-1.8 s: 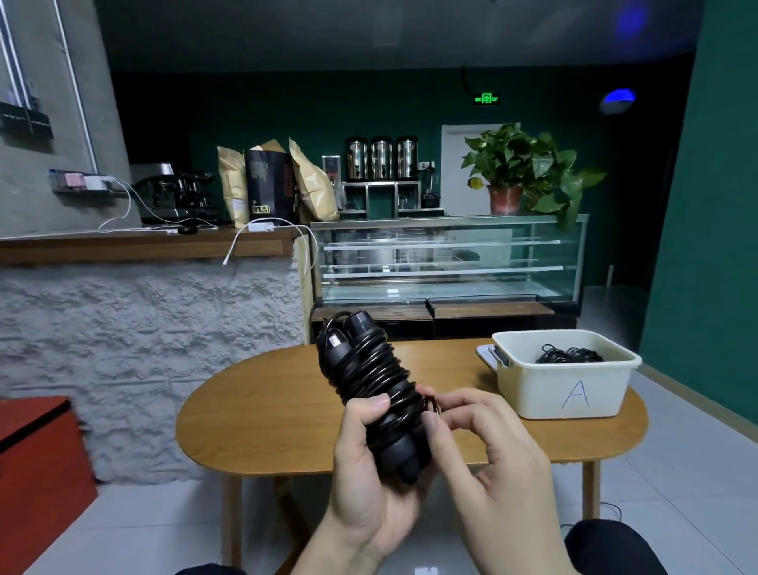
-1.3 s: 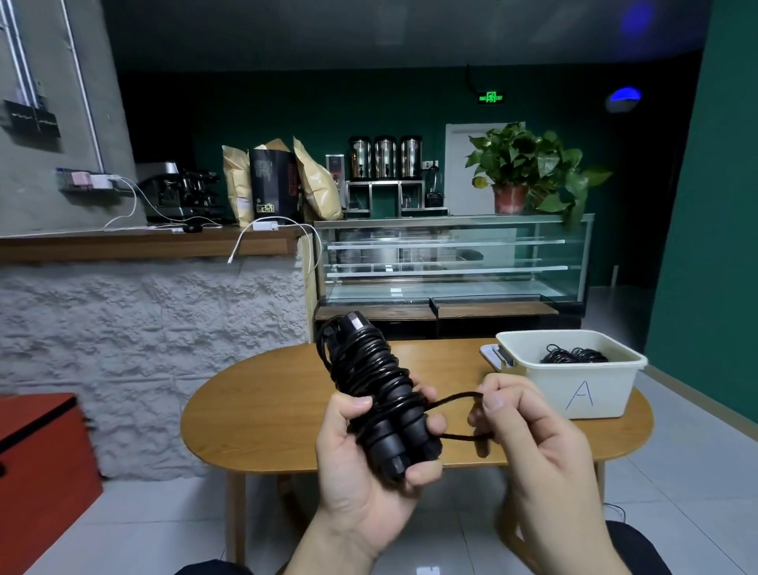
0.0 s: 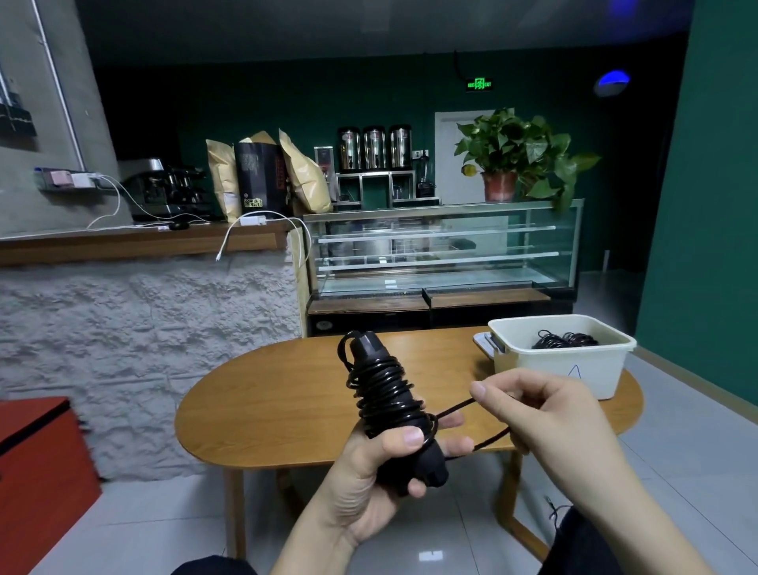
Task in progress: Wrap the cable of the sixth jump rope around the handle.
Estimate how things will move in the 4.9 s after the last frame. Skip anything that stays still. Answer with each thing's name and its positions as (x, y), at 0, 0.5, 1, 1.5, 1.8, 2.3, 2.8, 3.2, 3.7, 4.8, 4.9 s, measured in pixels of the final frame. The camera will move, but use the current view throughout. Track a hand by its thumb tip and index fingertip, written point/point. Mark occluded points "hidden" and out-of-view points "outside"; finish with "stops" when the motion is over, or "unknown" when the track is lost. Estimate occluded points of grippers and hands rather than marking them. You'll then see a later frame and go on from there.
black jump rope: (393, 410) (387, 408) (386, 402) (402, 394) (410, 397) (417, 405) (410, 397) (413, 403) (412, 401) (430, 414) (432, 416)
left hand: (449, 459)/(446, 413) (431, 465)/(438, 424) (428, 454)/(428, 403) (449, 403)/(414, 389) (441, 407)/(424, 391) (415, 411)/(429, 396) (403, 412)/(420, 389) (405, 417)/(420, 391) (425, 418)/(422, 399) (431, 426)/(443, 404) (432, 428)/(446, 404)
right hand: (474, 383)/(477, 391) (466, 398)/(480, 411) (479, 390)/(476, 406) (432, 431)/(437, 398) (451, 405)/(439, 397) (444, 415)/(427, 404) (433, 406)/(429, 400) (426, 422)/(412, 410) (426, 419)/(436, 408) (440, 412)/(440, 408) (442, 414)/(446, 411)

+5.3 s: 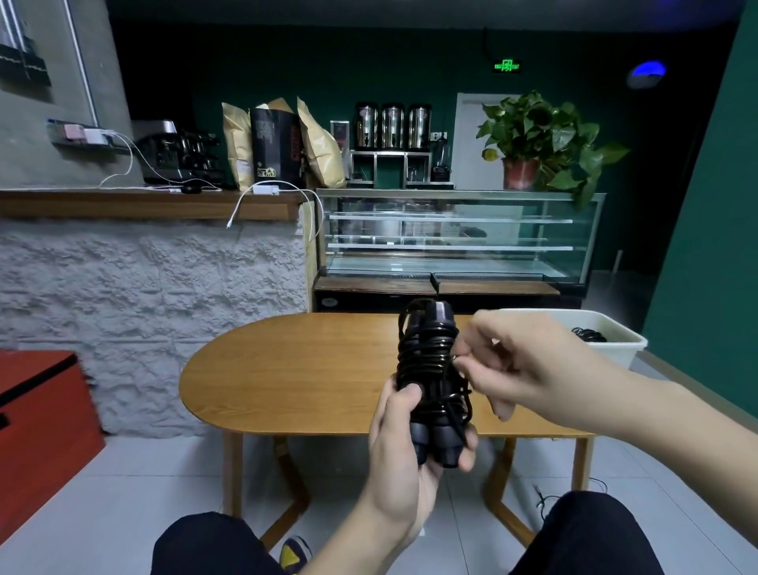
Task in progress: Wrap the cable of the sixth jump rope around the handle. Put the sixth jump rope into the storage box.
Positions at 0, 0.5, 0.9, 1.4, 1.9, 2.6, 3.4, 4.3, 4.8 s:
black jump rope: (432, 383) (421, 367) (439, 344) (527, 290) (538, 320) (536, 343) (505, 349) (370, 352) (374, 353)
white storage box marked A: (574, 350) (574, 350) (574, 350) (574, 350) (574, 350) (574, 350) (537, 364) (401, 372) (398, 381)
left hand: (428, 387)/(444, 379) (414, 363)/(436, 369) (425, 338)/(447, 340) (524, 283)/(528, 293) (538, 312)/(527, 313) (534, 314)/(531, 302) (486, 323)/(476, 309) (345, 330)/(342, 311) (340, 307)/(344, 330)
right hand: (458, 364)/(483, 371) (435, 335)/(433, 326) (477, 333)/(468, 321) (538, 293)/(541, 279) (543, 311)/(549, 318) (574, 314)/(583, 314) (597, 334)/(600, 338) (450, 333)/(457, 337) (460, 318)/(462, 343)

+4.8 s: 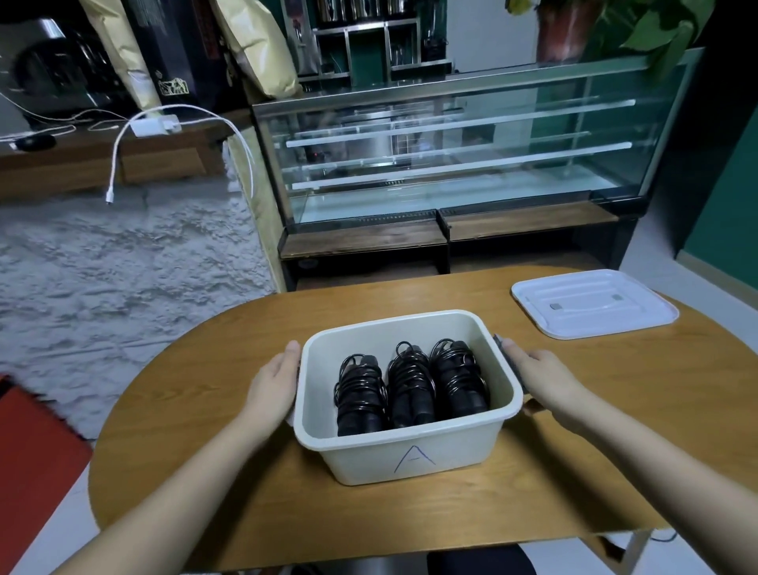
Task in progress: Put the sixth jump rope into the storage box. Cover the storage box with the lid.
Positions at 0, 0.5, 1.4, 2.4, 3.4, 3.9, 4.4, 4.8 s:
white plastic box lid: (593, 302) (593, 302) (592, 282) (433, 303) (400, 372) (404, 360) (415, 338) (413, 337)
left hand: (296, 338)/(311, 369) (511, 266)/(499, 256) (522, 267)/(524, 269) (298, 328)/(313, 310) (281, 423)/(312, 398) (373, 369)/(351, 336) (358, 335)/(344, 312) (335, 340)/(312, 349)
right hand: (501, 334)/(507, 380) (622, 290)/(626, 309) (658, 267)/(659, 278) (550, 299)/(542, 282) (484, 378)/(490, 377) (424, 363)/(441, 320) (454, 321)/(449, 298) (474, 308)/(508, 325)

